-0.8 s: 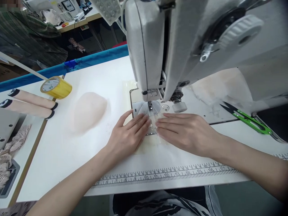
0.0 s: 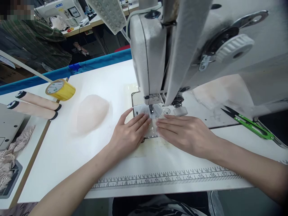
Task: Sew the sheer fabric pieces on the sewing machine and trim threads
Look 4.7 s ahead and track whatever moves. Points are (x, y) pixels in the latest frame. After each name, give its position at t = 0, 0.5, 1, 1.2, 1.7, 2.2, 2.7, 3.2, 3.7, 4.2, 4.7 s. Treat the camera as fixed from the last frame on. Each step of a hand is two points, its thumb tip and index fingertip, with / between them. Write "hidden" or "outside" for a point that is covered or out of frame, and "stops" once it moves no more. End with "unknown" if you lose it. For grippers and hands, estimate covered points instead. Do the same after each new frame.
sheer white fabric piece: (153, 121) (153, 119) (152, 117) (151, 115) (151, 112) (148, 109) (153, 120) (148, 130) (148, 130) (145, 134) (144, 136)
left hand: (145, 127)/(154, 120) (150, 133)/(158, 124) (152, 135)/(156, 123) (151, 131)/(154, 120) (151, 130)/(151, 116) (149, 123)/(149, 109) (149, 132)/(156, 123) (146, 132)/(144, 132) (139, 132)/(147, 127) (154, 133)/(145, 135) (150, 131)/(151, 130)
right hand: (164, 127)/(157, 130) (163, 122)/(157, 124) (164, 123)/(157, 124) (164, 119)/(157, 120) (167, 117)/(157, 117) (166, 116)/(155, 114) (168, 116)/(158, 114) (153, 135)/(155, 128) (155, 134)/(152, 130) (154, 130)/(157, 129) (157, 129)/(157, 131)

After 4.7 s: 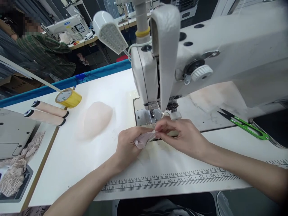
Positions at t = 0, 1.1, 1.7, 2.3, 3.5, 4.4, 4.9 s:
sheer white fabric piece: (145, 139) (150, 134) (153, 135) (151, 135) (154, 141) (153, 128) (152, 128)
left hand: (151, 134)/(152, 134) (153, 134)/(144, 139) (150, 132)/(153, 131) (150, 132)/(150, 133) (152, 139)/(156, 138) (156, 139)/(159, 130) (154, 136)/(158, 126)
right hand: (158, 132)/(157, 134) (159, 132)/(158, 135) (160, 129)/(158, 133) (159, 131)/(155, 134) (161, 140)/(155, 146) (159, 120)/(159, 122) (164, 119)/(162, 115)

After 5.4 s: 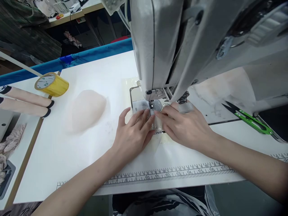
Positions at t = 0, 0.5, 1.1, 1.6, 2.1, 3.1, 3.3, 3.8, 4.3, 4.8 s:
sheer white fabric piece: (153, 120) (154, 119) (154, 118) (151, 122) (151, 119) (151, 113) stops
left hand: (153, 127)/(156, 115) (153, 126)/(157, 113) (153, 126)/(155, 116) (138, 123)/(145, 129) (149, 121)/(148, 126) (147, 120)/(155, 113) (147, 121)/(154, 115) (148, 122)/(155, 115) (148, 120)/(154, 113) (150, 122)/(152, 111)
right hand: (165, 117)/(157, 112) (165, 116)/(158, 111) (166, 115)/(159, 110) (161, 126)/(156, 120) (161, 115)/(158, 115) (164, 111)/(158, 112) (162, 113)/(157, 113) (159, 118)/(155, 115) (159, 117)/(155, 111) (159, 116)/(155, 110)

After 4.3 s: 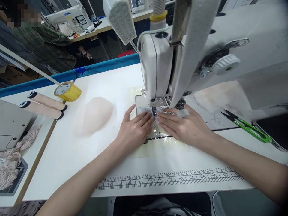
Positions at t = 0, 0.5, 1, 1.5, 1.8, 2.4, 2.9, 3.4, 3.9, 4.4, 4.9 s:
sheer white fabric piece: (155, 119) (155, 119) (150, 123) (155, 118) (156, 117) (156, 118) (155, 120) (155, 119) stops
left hand: (151, 125)/(157, 118) (154, 127)/(155, 117) (145, 120)/(152, 118) (147, 122)/(155, 119) (148, 126)/(157, 118) (150, 126)/(158, 118) (149, 124)/(157, 116) (149, 126)/(156, 119) (159, 117)/(154, 115) (157, 118)/(154, 119) (153, 128)/(157, 124)
right hand: (161, 122)/(158, 117) (162, 121)/(158, 116) (162, 131)/(155, 133) (162, 127)/(161, 124) (164, 121)/(161, 114) (165, 120)/(160, 113) (163, 128)/(159, 122) (167, 120)/(163, 125) (162, 115)/(164, 117) (160, 115)/(165, 118) (164, 125)/(161, 128)

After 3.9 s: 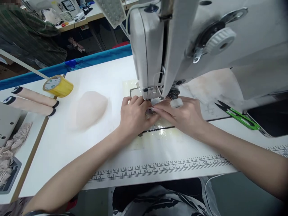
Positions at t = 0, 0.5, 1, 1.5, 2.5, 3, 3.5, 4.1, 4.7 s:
sheer white fabric piece: (151, 110) (151, 109) (151, 111) (151, 110) (150, 111) (150, 108) (147, 106) (154, 126) (148, 128)
left hand: (154, 110)/(149, 108) (152, 110)/(149, 111) (148, 120)/(152, 116) (147, 124)/(153, 116) (146, 118)/(151, 110) (147, 116)/(149, 107) (147, 114)/(146, 101) (150, 128)/(150, 128) (145, 117)/(142, 123)
right hand: (156, 106)/(159, 108) (154, 107)/(159, 110) (159, 117)/(156, 120) (160, 117)/(155, 120) (157, 116)/(154, 114) (156, 116)/(154, 113) (156, 113)/(154, 107) (159, 127)/(155, 120) (159, 138)/(149, 123)

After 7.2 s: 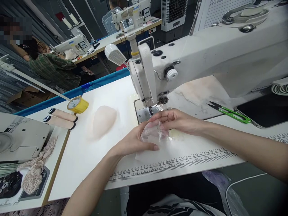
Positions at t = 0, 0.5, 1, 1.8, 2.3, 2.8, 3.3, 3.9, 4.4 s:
sheer white fabric piece: (153, 136) (152, 136) (152, 135) (152, 134) (149, 129) (144, 136) (152, 134) (153, 132) (149, 133)
left hand: (160, 148)/(159, 120) (161, 146)/(163, 130) (160, 146)/(158, 144) (161, 145)/(157, 145) (153, 133)/(149, 138) (143, 128)/(144, 127) (156, 138)/(155, 140) (156, 132)/(151, 133) (151, 123)/(151, 128)
right hand: (160, 128)/(150, 122) (160, 130)/(150, 123) (159, 130)/(148, 123) (159, 129)/(149, 123) (157, 131)/(151, 122) (160, 146)/(158, 156) (161, 128)/(155, 131) (155, 124)/(155, 122) (162, 120)/(160, 120)

